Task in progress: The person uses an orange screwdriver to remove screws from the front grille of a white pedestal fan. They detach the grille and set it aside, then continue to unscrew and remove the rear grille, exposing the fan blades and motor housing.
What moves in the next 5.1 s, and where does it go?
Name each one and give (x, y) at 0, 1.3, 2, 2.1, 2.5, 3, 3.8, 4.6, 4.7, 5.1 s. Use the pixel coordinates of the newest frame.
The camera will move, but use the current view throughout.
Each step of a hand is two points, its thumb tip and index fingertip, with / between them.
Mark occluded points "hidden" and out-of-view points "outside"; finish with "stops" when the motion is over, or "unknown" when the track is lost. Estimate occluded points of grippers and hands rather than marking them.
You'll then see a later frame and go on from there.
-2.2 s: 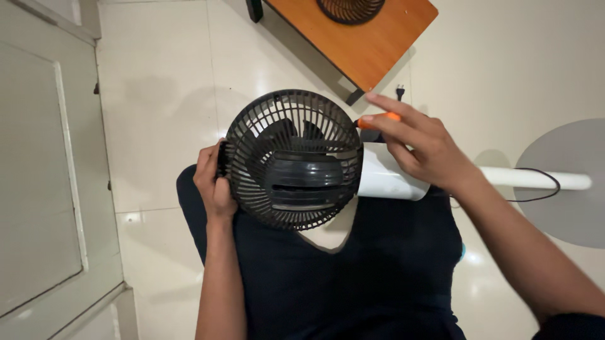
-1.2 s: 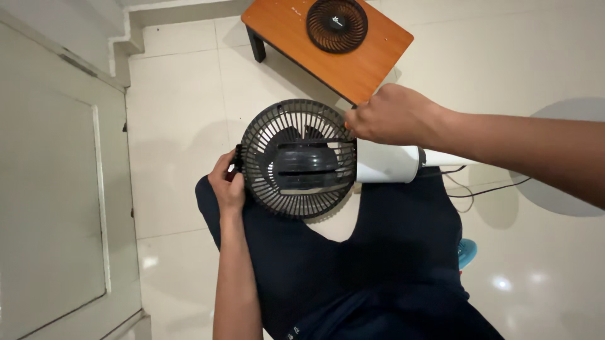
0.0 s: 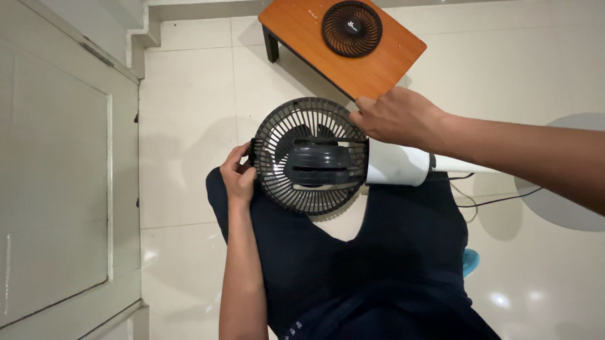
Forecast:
right hand: (374, 120)/(373, 112) (381, 120)/(375, 110) (377, 122)/(370, 111) (382, 120)/(369, 111) (378, 127)/(372, 114) (380, 123)/(383, 116) (379, 124)/(376, 111) (390, 128)/(383, 121) (391, 127)/(386, 125) (368, 135)/(382, 125)

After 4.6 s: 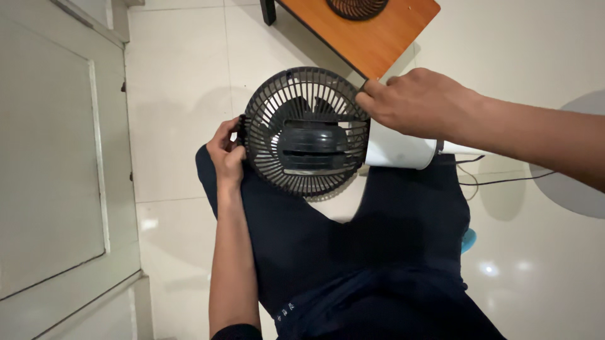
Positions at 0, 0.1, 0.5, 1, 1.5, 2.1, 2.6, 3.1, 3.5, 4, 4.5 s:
right hand: (389, 105)/(381, 98) (390, 105)/(384, 102) (364, 113)/(380, 103) (399, 106)/(391, 99) (390, 110)/(386, 104) (385, 106)/(388, 98) (388, 102)/(389, 99) (367, 110)/(385, 100) (379, 107)/(384, 97) (373, 107)/(374, 101) (360, 100)/(380, 105)

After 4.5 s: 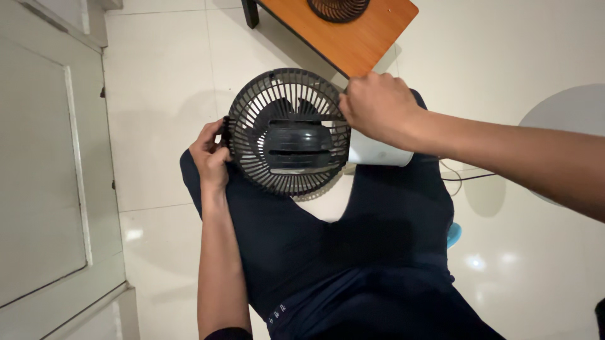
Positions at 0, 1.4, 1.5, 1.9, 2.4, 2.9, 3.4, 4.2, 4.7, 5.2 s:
white pedestal fan with black grille: (372, 151) (366, 152) (368, 153) (365, 153) (358, 169) (351, 177) (323, 129) (358, 177) (373, 146) (348, 144)
orange screwdriver: hidden (350, 113) (363, 113) (407, 111) (228, 149) (212, 157) hidden hidden (446, 148) (438, 205)
left hand: (224, 151)/(224, 120) (229, 157)/(225, 125) (229, 157)/(225, 125) (231, 156)/(225, 125) (233, 157)/(223, 124) (235, 157)/(224, 126) (235, 143)/(227, 123) (239, 154)/(229, 124) (229, 151)/(227, 119) (211, 154)/(215, 131)
right hand: (344, 99)/(363, 103) (350, 114)/(384, 124) (368, 114)/(397, 121) (415, 123)/(425, 105) (242, 160)/(233, 142) (226, 162)/(220, 151) (234, 165)/(230, 161) (231, 164)/(224, 154) (451, 167)/(458, 145) (437, 219)/(447, 203)

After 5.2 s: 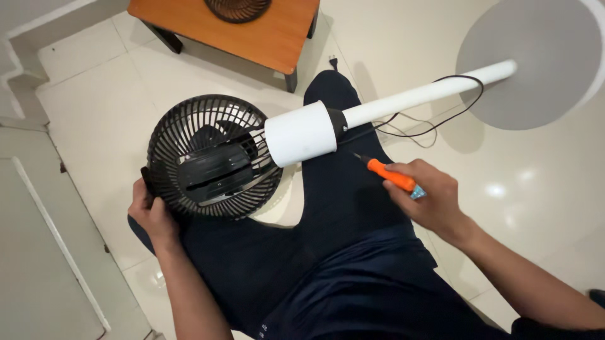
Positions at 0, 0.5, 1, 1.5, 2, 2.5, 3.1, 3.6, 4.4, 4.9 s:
white pedestal fan with black grille: (295, 135) (298, 137) (297, 139) (295, 138) (297, 139) (306, 136) (305, 132) (300, 134) (211, 50) (172, 12)
orange screwdriver: (383, 170) (380, 163) (377, 163) (368, 162) (373, 162) (372, 159) (379, 156) (377, 97) (344, 33) (300, 19)
left hand: (162, 197)/(157, 174) (162, 200)/(157, 177) (162, 202)/(156, 177) (163, 195)/(158, 177) (165, 192)/(160, 176) (166, 201)/(157, 177) (166, 204)/(159, 179) (152, 201)/(143, 177) outside (179, 204)/(160, 185)
right hand: (388, 184)/(390, 165) (385, 182)/(388, 163) (381, 178)/(384, 160) (371, 187)/(367, 169) (371, 175)/(381, 161) (372, 174)/(391, 179) (388, 155)/(378, 171) (382, 121)/(377, 93) (326, 55)/(332, 25) (273, 37)/(292, 11)

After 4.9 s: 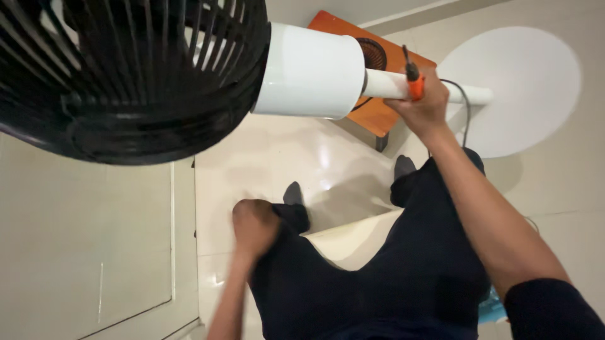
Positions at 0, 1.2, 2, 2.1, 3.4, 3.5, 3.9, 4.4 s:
white pedestal fan with black grille: (302, 72) (238, 152) (244, 165) (244, 168) (258, 176) (256, 176) (253, 177) (245, 179)
orange screwdriver: (414, 81) (310, 151) (361, 180) (356, 182) (317, 198) stops
left hand: (269, 220)/(260, 201) (249, 165)/(204, 146) (253, 171)/(221, 162) (253, 172)/(221, 163) (266, 180)/(230, 182) (265, 180)/(227, 184) (260, 179)/(223, 184) (252, 179)/(221, 185)
right hand: (383, 95)/(407, 75) (295, 170)/(301, 152) (360, 190)/(370, 183) (353, 191)/(363, 184) (318, 204)/(314, 195) (319, 203)/(315, 194) (316, 203)/(313, 194) (314, 203)/(311, 191)

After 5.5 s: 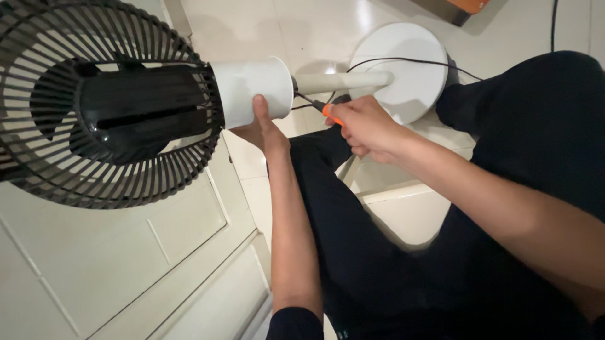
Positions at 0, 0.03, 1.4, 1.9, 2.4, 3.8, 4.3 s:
white pedestal fan with black grille: (248, 91) (248, 92) (250, 94) (252, 93) (258, 96) (264, 100) (284, 90)
orange screwdriver: (328, 110) (328, 111) (324, 107) (337, 117) (338, 123) (344, 124) (331, 106)
left hand: (262, 96)/(223, 99) (262, 96)/(224, 99) (264, 101)/(231, 107) (266, 101)/(233, 107) (273, 108)/(234, 103) (277, 113)/(237, 110) (295, 106)/(264, 99)
right hand: (325, 109)/(327, 128) (323, 109)/(325, 128) (340, 121)/(345, 119) (334, 106)/(334, 126) (337, 129)/(349, 127) (334, 112)/(332, 132) (333, 118)/(343, 110)

